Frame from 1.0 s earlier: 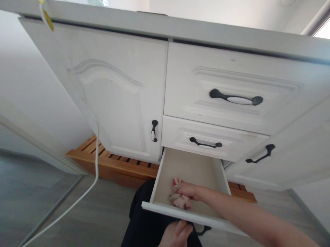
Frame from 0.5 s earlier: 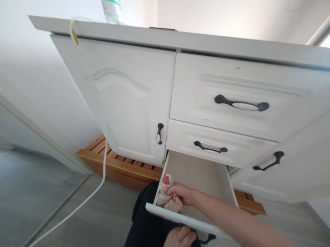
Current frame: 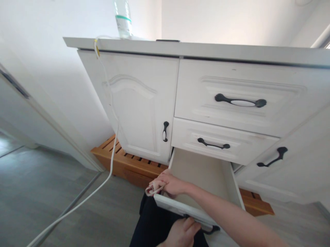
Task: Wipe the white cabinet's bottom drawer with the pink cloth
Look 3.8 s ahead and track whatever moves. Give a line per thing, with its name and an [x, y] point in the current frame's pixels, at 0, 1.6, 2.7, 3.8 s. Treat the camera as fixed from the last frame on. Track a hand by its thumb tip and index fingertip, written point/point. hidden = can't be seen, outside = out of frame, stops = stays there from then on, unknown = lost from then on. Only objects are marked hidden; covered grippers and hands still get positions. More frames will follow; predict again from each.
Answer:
pink cloth: [156, 187] hidden [173, 158] [173, 162]
white drawer with black handle: [199, 217] [202, 166] stops
left hand: [192, 233]/[200, 228] [193, 177]/[200, 167] [161, 199]/[168, 187] [163, 199]/[169, 189]

